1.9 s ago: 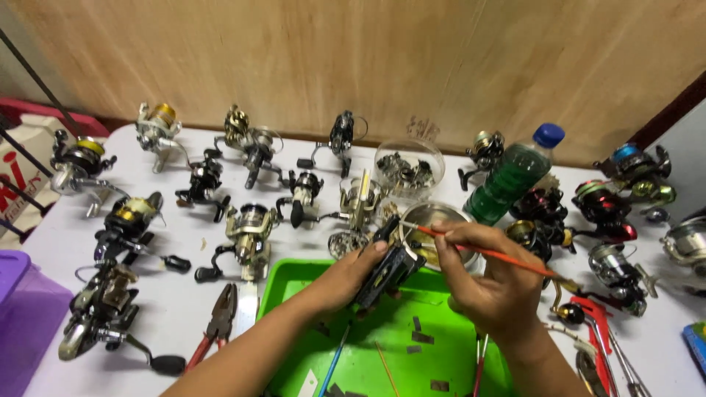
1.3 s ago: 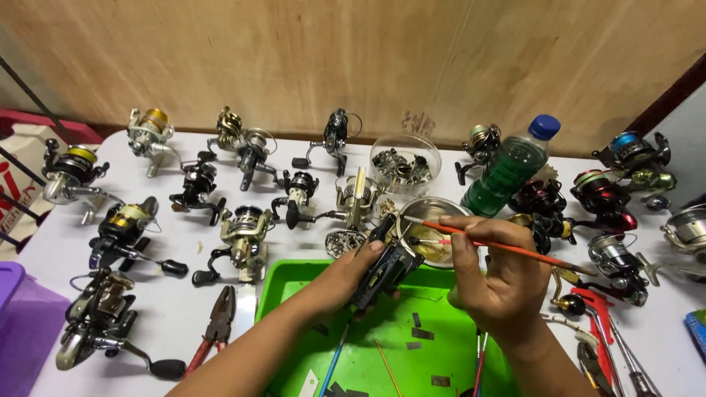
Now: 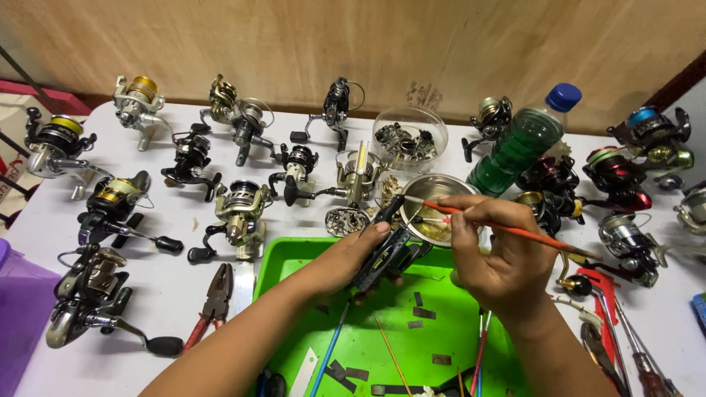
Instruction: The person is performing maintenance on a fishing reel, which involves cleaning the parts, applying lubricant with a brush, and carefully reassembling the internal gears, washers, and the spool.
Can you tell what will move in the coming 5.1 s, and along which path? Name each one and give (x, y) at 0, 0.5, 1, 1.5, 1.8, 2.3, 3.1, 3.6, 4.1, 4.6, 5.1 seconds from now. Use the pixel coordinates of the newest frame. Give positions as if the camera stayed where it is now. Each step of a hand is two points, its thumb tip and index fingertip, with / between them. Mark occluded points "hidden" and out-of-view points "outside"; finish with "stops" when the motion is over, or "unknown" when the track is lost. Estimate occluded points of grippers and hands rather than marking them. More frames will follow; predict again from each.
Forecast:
long orange-red paintbrush: (502, 228) (505, 225) (494, 228) (495, 223) (490, 220) (485, 222) (515, 199) (480, 208) (492, 233) stops
crumpled white rag: hidden outside outside outside outside outside outside outside outside outside (382, 207)
left hand: (387, 224)/(402, 252) (383, 223)/(413, 253) (381, 238)/(406, 265) (382, 239)/(406, 269) (377, 221)/(411, 270) (386, 224)/(412, 266) (383, 223)/(410, 257) (373, 219)/(401, 250) (382, 226)/(402, 258) (381, 228)/(405, 255) (386, 230)/(390, 249)
right hand: (459, 222)/(473, 218) (458, 217)/(474, 215) (444, 221)/(458, 216) (459, 214)/(469, 212) (458, 210)/(472, 207) (456, 211)/(469, 212) (492, 185)/(512, 185) (495, 188)/(502, 176) outside (437, 384)/(430, 370) (395, 226)/(393, 201)

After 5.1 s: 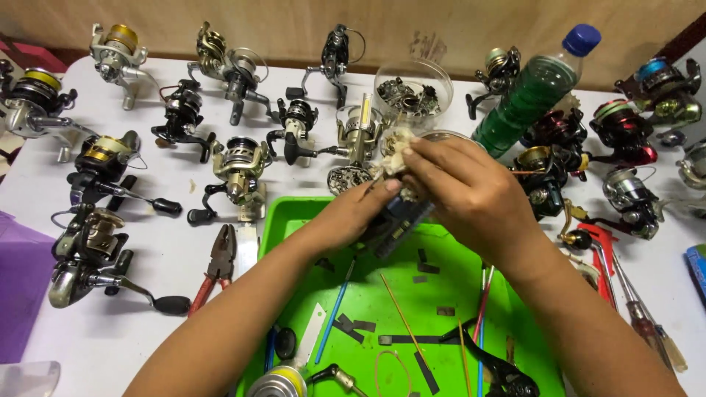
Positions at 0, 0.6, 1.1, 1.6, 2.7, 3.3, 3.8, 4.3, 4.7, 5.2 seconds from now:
black spinning reel body: (397, 221) (399, 225) (398, 225) (397, 226) (396, 225) (399, 234) (389, 232) (391, 232) (384, 220) (376, 189)
crumpled white rag: (395, 157) (401, 163) (409, 173) (420, 180) (418, 181) (416, 179) (408, 197) (417, 197) (425, 192) (361, 345)
left hand: (395, 185)/(397, 206) (400, 184)/(403, 204) (403, 191)/(404, 205) (414, 196)/(406, 197) (408, 201)/(399, 206) (397, 193)/(401, 214) (393, 184)/(405, 213) (395, 194)/(399, 222) (392, 183)/(411, 223) (354, 164)/(395, 181)
right hand: (408, 177)/(407, 151) (423, 171)/(411, 160) (416, 174)/(422, 175) (422, 169)/(422, 160) (424, 175)/(428, 167) (413, 184)/(411, 179) (413, 196)/(405, 190) (433, 181)/(418, 176) (443, 191)/(429, 181) (451, 351)/(419, 320)

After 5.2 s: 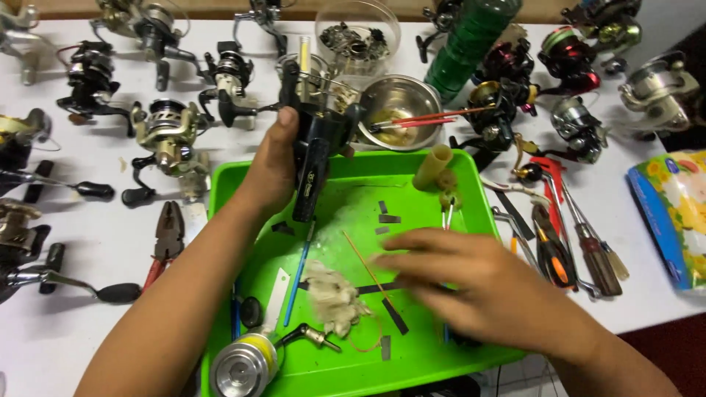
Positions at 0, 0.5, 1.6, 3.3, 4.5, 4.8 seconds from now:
black spinning reel body: (320, 138) (313, 137) (302, 143) (334, 145) (328, 142) (328, 141)
large brown-handled screwdriver: (585, 234) (585, 234) (585, 234) (637, 217) (441, 198) (440, 197)
left hand: (288, 109)/(342, 128) (280, 119)/(336, 122) (271, 125)/(335, 114) (311, 126)/(339, 125) (324, 138)/(334, 109) (326, 139)/(336, 111)
right hand: (408, 288)/(373, 263) (662, 259)/(648, 280) (641, 254)/(634, 244) (619, 253)/(633, 214) (461, 226)/(452, 189) (462, 223)/(454, 188)

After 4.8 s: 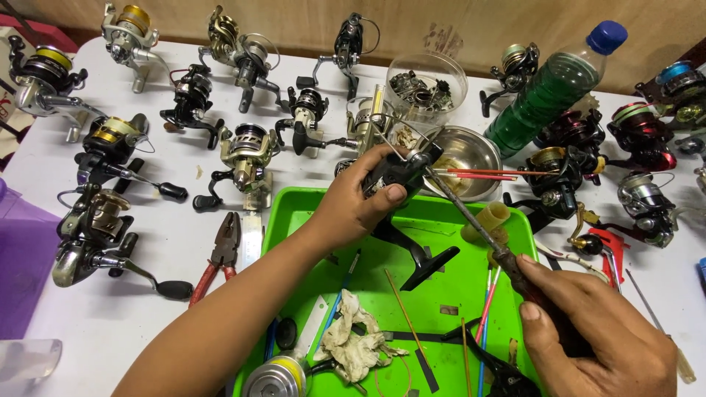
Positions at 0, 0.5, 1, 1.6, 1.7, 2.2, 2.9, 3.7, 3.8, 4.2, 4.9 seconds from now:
black spinning reel body: (397, 187) (398, 187) (399, 186) (403, 189) (404, 189) (403, 188) (404, 189) (385, 169) (386, 170) (389, 172) (379, 164)
large brown-handled screwdriver: (507, 265) (510, 262) (514, 264) (529, 271) (530, 271) (529, 273) (534, 275) (660, 332) (636, 335) (609, 314) (590, 314)
left hand: (400, 188)/(407, 159) (403, 187)/(405, 159) (407, 191)/(405, 160) (416, 202)/(406, 157) (416, 202)/(404, 156) (418, 204)/(403, 155) (417, 207)/(405, 156) (386, 177)/(380, 144) (386, 178)/(380, 143) (388, 182)/(380, 150) (370, 169)/(366, 129)
right hand: (530, 297)/(524, 259) (531, 296)/(524, 260) (533, 299)/(525, 263) (544, 302)/(539, 266) (543, 302)/(538, 268) (541, 303)/(539, 271) (543, 299)/(540, 274) (655, 353)/(665, 325) (637, 359)/(642, 330) (603, 337)/(619, 314) (607, 334)/(616, 318)

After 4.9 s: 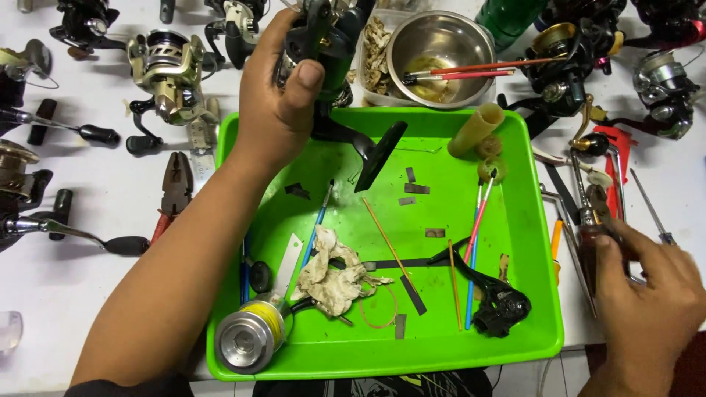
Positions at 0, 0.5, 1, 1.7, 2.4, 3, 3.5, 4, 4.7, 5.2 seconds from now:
black spinning reel body: (329, 61) (315, 57) (292, 48) (321, 66) (338, 84) (364, 99) (364, 104) (365, 105) (374, 108) (377, 110)
orange and yellow screwdriver: (555, 256) (555, 256) (595, 260) (576, 228) (504, 229) (481, 184) (469, 174) (472, 174) (493, 179) (499, 182)
left hand: (312, 66)/(309, 13) (296, 69)/(309, 20) (262, 45)/(284, 15) (293, 83)/(318, 17) (334, 95)/(353, 42) (367, 104)/(371, 73) (370, 109)/(376, 74) (373, 110)/(377, 71) (387, 128)/(375, 61) (390, 135)/(374, 58)
right hand: (603, 238)/(614, 220) (545, 262)/(552, 240) (600, 246)/(624, 201) (573, 214)/(572, 172) (493, 225)/(484, 181) (470, 198)/(453, 132) (462, 186)/(446, 126) (465, 189)/(447, 129) (479, 192)/(466, 137) (480, 195)/(472, 142)

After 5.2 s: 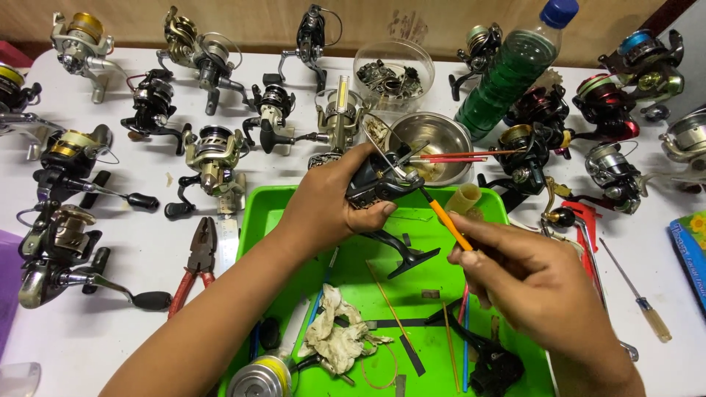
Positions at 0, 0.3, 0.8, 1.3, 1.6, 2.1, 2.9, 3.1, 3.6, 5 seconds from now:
black spinning reel body: (379, 190) (381, 190) (382, 191) (376, 185) (373, 182) (374, 185) (372, 187) (372, 186) (372, 187) (375, 234)
orange and yellow screwdriver: (469, 250) (469, 251) (466, 249) (470, 252) (497, 255) (497, 276) (487, 249) (487, 244) (499, 240) (487, 230)
left hand: (390, 209)/(377, 151) (390, 210)/(374, 150) (392, 212)/(374, 151) (388, 202)/(379, 159) (382, 199)/(379, 158) (384, 202)/(380, 161) (384, 209)/(378, 156) (383, 209)/(378, 156) (384, 209)/(378, 155) (385, 258)/(384, 205)
right hand: (463, 259)/(454, 217) (460, 264)/(454, 220) (460, 260)/(452, 224) (460, 262)/(450, 222) (495, 234)/(476, 208) (504, 223)/(479, 226) (519, 207)/(484, 195) (530, 209)/(487, 194) (518, 209)/(487, 228) (491, 226)/(471, 190)

